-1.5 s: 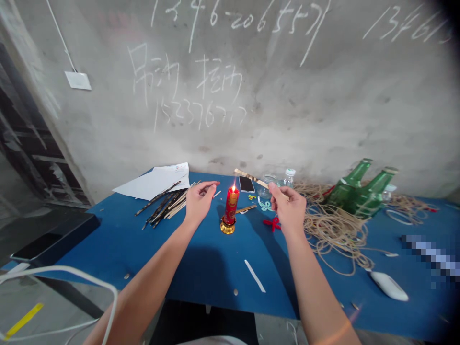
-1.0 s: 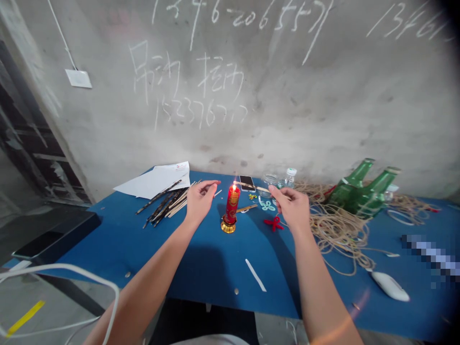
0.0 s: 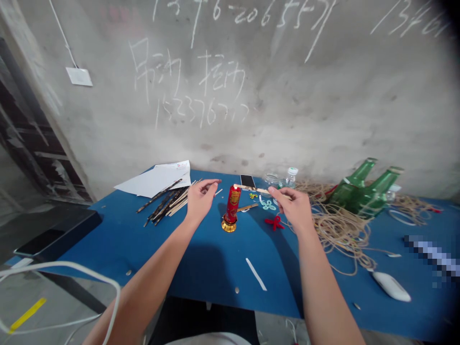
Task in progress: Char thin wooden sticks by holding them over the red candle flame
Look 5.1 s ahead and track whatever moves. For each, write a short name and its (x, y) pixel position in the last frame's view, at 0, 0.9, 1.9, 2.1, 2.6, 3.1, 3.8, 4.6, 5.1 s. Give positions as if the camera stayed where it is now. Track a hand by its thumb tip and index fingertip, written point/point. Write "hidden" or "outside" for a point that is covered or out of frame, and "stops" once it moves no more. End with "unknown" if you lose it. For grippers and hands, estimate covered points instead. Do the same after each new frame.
flat wooden stick with charred end: (255, 190) (255, 190) (251, 189) (250, 190) (248, 189) (246, 188) (244, 188) (244, 187) (249, 188)
right hand: (270, 189)/(276, 201) (269, 190)/(274, 202) (266, 188)/(270, 201) (265, 188)/(268, 201) (262, 189)/(263, 200) (260, 190)/(260, 198) (258, 190)/(258, 199) (257, 190)/(257, 195) (260, 191)/(263, 191)

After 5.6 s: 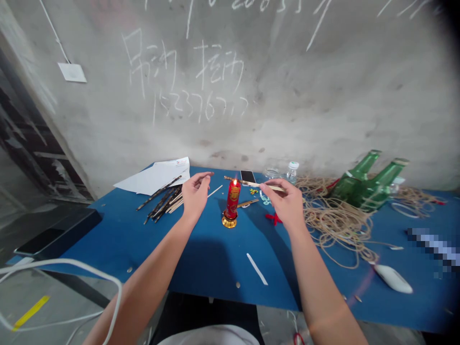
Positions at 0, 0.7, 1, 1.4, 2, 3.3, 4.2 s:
right hand: (262, 186)/(265, 186) (264, 186)/(267, 187) (265, 186)/(268, 187) (264, 186)/(268, 187) (267, 187)/(270, 187) (271, 182)/(272, 191) (271, 183)/(272, 190)

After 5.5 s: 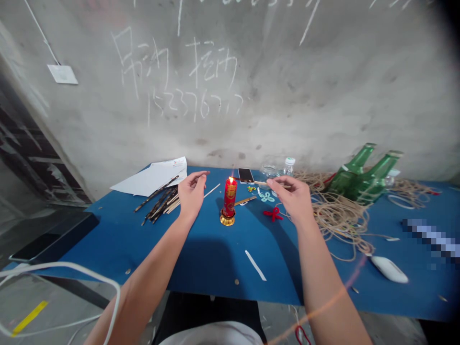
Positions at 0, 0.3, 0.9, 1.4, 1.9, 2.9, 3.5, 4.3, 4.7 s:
flat wooden stick with charred end: (260, 183) (261, 184) (262, 183) (262, 183) (255, 182) (243, 180) (242, 177) (256, 180) (257, 184)
left hand: (206, 175)/(209, 173) (206, 175)/(209, 173) (206, 175)/(209, 173) (206, 175)/(209, 173) (207, 176)/(210, 174) (196, 173)/(201, 170) (190, 174)/(192, 167) stops
right hand: (269, 181)/(271, 185) (269, 181)/(271, 184) (270, 181)/(274, 185) (269, 181)/(272, 185) (266, 182)/(267, 184) (256, 183)/(254, 182) (259, 179)/(256, 183) (270, 177)/(269, 186) (268, 179)/(269, 186)

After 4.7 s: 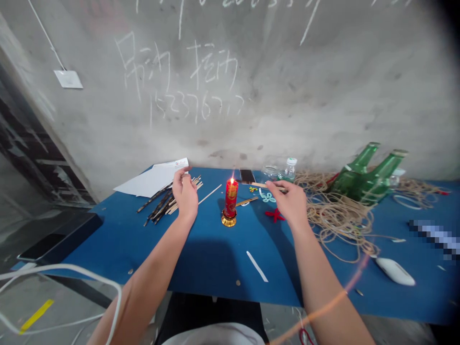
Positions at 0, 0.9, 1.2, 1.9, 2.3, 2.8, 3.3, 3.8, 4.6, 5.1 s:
flat wooden stick with charred end: (258, 185) (256, 181) (244, 182) (240, 181) (240, 181) (237, 181) (236, 182) (236, 182) (236, 179) (237, 178)
right hand: (269, 180)/(270, 186) (264, 179)/(260, 180) (259, 183)/(256, 182) (255, 183)/(252, 182) (254, 183)/(250, 182) (252, 184)/(248, 182) stops

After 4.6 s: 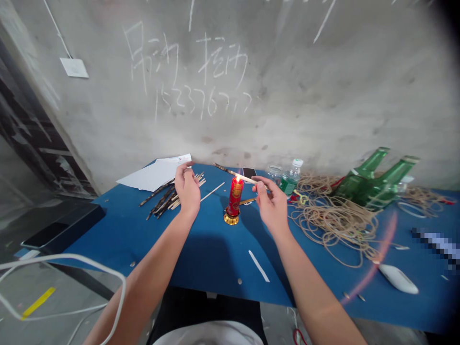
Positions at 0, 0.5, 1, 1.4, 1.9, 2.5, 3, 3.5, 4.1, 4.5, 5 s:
left hand: (193, 170)/(194, 164) (192, 170)/(194, 164) (214, 186)/(216, 188) (220, 196)/(224, 198) stops

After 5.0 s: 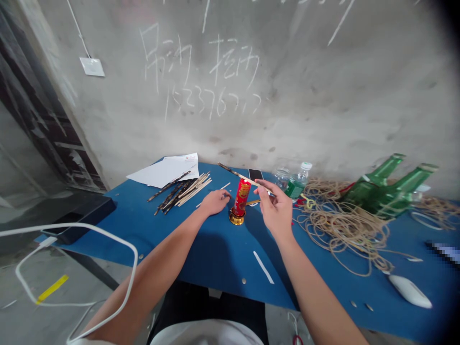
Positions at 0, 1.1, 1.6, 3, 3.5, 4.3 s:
left hand: (229, 198)/(231, 199) (228, 197)/(231, 198) (182, 179)/(181, 173) (178, 192)/(182, 187) (183, 192)/(186, 187) (198, 186)/(199, 185)

